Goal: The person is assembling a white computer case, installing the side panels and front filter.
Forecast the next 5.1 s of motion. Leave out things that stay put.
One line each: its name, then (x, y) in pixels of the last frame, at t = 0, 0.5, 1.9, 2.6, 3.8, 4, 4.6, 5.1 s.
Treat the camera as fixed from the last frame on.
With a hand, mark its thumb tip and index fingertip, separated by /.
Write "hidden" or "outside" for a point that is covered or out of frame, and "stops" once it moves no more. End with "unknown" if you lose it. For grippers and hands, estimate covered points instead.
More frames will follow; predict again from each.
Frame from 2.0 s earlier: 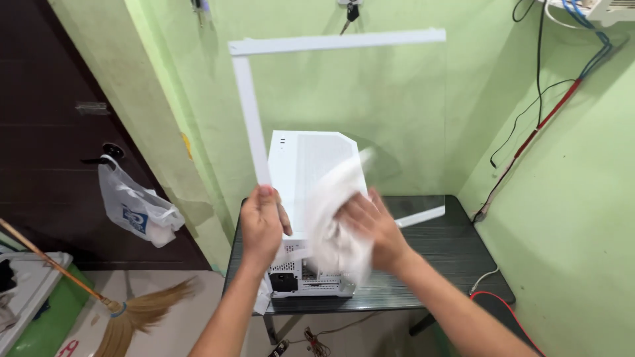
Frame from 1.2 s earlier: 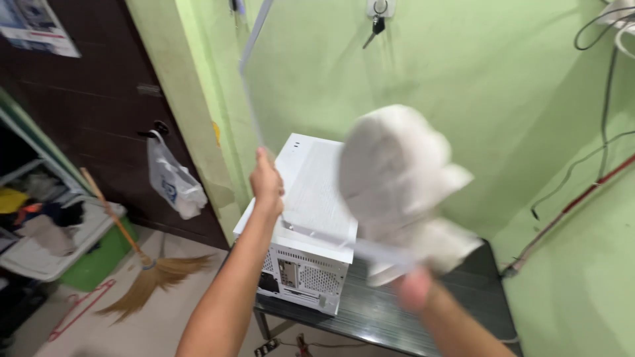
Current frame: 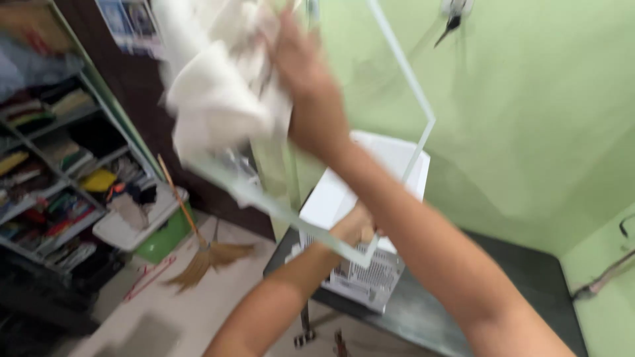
white-framed glass side panel: (308, 114) (337, 141) (411, 131) (409, 120) (454, 167) (452, 163) (429, 112) (399, 117)
white cleaning cloth: (223, 79) (206, 197) (513, 190) (511, 244) (450, 70) (445, 116) (499, 204) (480, 306)
left hand: (388, 192)/(394, 205) (406, 197)/(407, 213) (302, 123)/(307, 145) (307, 127)/(312, 152) (368, 159)/(367, 185) (375, 160)/(375, 186) (341, 124)/(347, 150) (288, 127)/(304, 146)
right hand: (257, 82)/(261, 30) (270, 178)/(250, 173) (522, 173)/(514, 156) (508, 240)/(504, 225) (436, 79)/(484, 24) (438, 119)/(470, 79) (533, 191)/(505, 184) (583, 211)/(560, 205)

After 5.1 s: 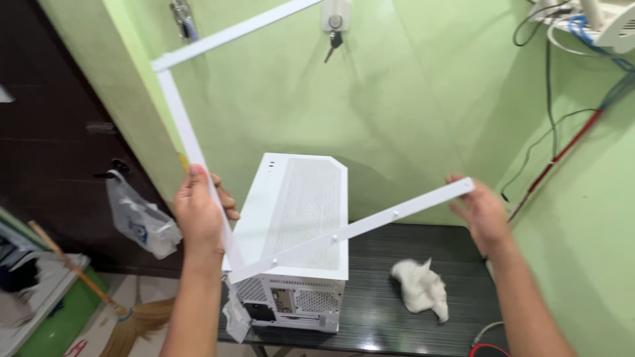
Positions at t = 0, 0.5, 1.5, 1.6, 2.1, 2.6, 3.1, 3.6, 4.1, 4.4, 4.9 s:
white-framed glass side panel: (308, 134) (258, 125) (129, 231) (135, 231) (147, 222) (332, 87) (361, 122) (110, 259) (142, 216) (120, 211) (120, 251)
white cleaning cloth: (421, 288) (421, 288) (421, 288) (421, 288) (421, 288) (421, 288) (421, 288) (396, 290) (291, 211) (251, 227) (249, 229)
left hand: (192, 165)/(216, 181) (186, 137)/(203, 151) (179, 108)/(204, 109) (184, 107)/(208, 106) (196, 109)/(218, 105) (206, 110)/(232, 120) (251, 139)/(269, 156) (219, 118)/(243, 141) (259, 113)/(275, 135) (271, 120)/(279, 142) (288, 156)/(286, 166)
right hand: (470, 186)/(454, 184) (373, 236)/(363, 205) (263, 347)/(277, 331) (263, 351)/(275, 336) (270, 340)/(282, 330) (462, 119)/(465, 107) (442, 213)/(438, 215) (411, 299)/(410, 292) (322, 234)/(316, 195) (287, 240)/(274, 216) (264, 281)/(254, 231)

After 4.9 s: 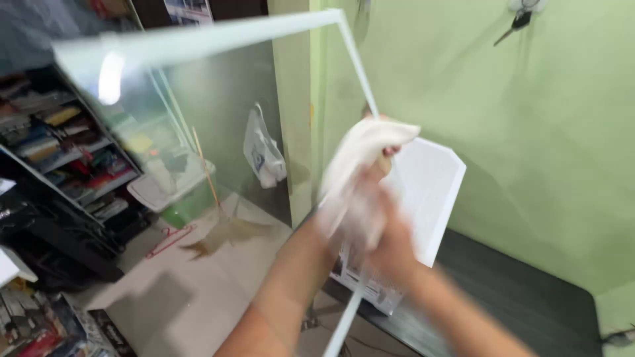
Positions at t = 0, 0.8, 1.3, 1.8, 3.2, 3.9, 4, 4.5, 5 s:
white-framed glass side panel: (248, 159) (242, 173) (249, 167) (250, 174) (254, 169) (223, 164) (220, 161) (236, 150) (369, 55)
white cleaning cloth: (359, 178) (301, 180) (204, 208) (307, 48) (249, 74) (221, 277) (294, 165) (343, 153) (462, 153)
left hand: (410, 127)/(403, 136) (374, 106)/(376, 135) (370, 104)/(375, 132) (372, 118)/(374, 132) (359, 119)/(367, 140) (331, 104)/(343, 133) (332, 102)/(342, 134) (311, 107)/(317, 124) (266, 70)/(291, 97)
right hand: (348, 230)/(358, 183) (314, 206)/(302, 181) (264, 207)/(243, 177) (307, 123)/(303, 73) (254, 125)/(258, 97) (267, 290)/(242, 278) (292, 215)/(278, 193) (349, 180)/(346, 152) (475, 155)/(481, 138)

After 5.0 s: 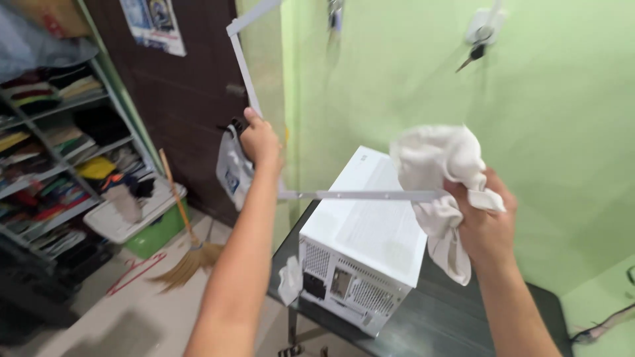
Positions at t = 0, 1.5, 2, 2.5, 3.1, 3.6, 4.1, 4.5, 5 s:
white-framed glass side panel: (347, 94) (397, 130) (390, 122) (385, 143) (383, 156) (371, 148) (365, 158) (365, 175) (366, 176)
white cleaning cloth: (442, 183) (388, 141) (379, 216) (380, 193) (345, 79) (319, 160) (323, 147) (361, 82) (318, 128)
left hand: (249, 107)/(274, 132) (325, 121)/(327, 136) (319, 126)/(322, 139) (312, 137)/(315, 153) (306, 136)/(317, 153) (289, 132)/(302, 147) (294, 146)/(305, 158) (303, 155)/(309, 173) (304, 161)/(313, 170)
right hand: (451, 183)/(455, 167) (426, 163)/(432, 135) (392, 220)/(384, 203) (391, 185)/(370, 164) (355, 118)/(357, 82) (320, 191)/(310, 164) (326, 168)/(314, 146) (342, 110)/(337, 95) (339, 119)/(341, 99)

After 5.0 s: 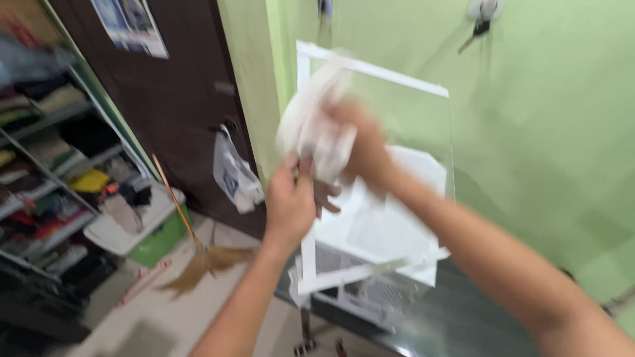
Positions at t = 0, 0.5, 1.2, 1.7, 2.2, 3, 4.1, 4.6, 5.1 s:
white-framed glass side panel: (377, 169) (379, 170) (390, 179) (389, 189) (412, 180) (586, 241) outside (625, 258) (609, 261)
white cleaning cloth: (317, 119) (314, 140) (445, 95) (413, 94) (493, 310) stops
left hand: (309, 159)/(319, 167) (307, 167)/(316, 169) (312, 170)/(320, 189) (305, 176)/(315, 195) (317, 159)/(328, 176) (545, 180)/(513, 183) (544, 173)/(537, 187) (543, 159)/(510, 191) (530, 164)/(512, 193)
right hand: (341, 108)/(340, 85) (326, 156)/(313, 139) (434, 73)/(437, 51) (411, 110)/(405, 104) (563, 194)/(531, 195) outside outside outside outside

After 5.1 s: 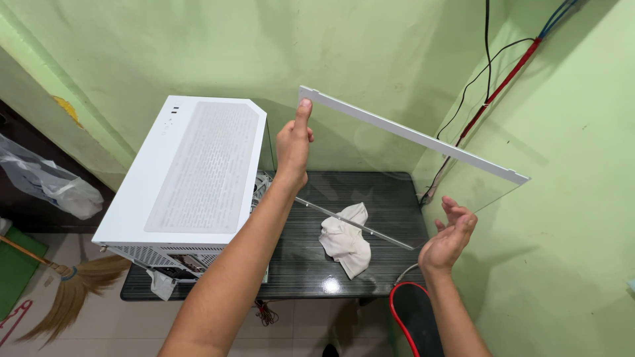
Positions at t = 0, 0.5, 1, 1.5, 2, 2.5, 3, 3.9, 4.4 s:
white-framed glass side panel: (385, 178) (367, 186) (335, 198) (350, 189) (344, 194) (321, 201) (308, 201) (304, 217) (278, 214)
left hand: (305, 104)/(307, 135) (298, 120)/(305, 135) (303, 99)/(298, 111) (277, 124)/(288, 139) (263, 193)/(258, 157) (262, 208)/(266, 135) (278, 171)/(303, 109) (292, 308)/(233, 277) (299, 277)/(245, 286)
right hand: (467, 216)/(457, 211) (477, 216)/(440, 198) (391, 246)/(378, 242) (437, 211)/(425, 206) (426, 222)/(426, 188) (382, 218)/(375, 222) (341, 227)/(321, 242) (362, 173)/(347, 178) (310, 150)/(298, 163)

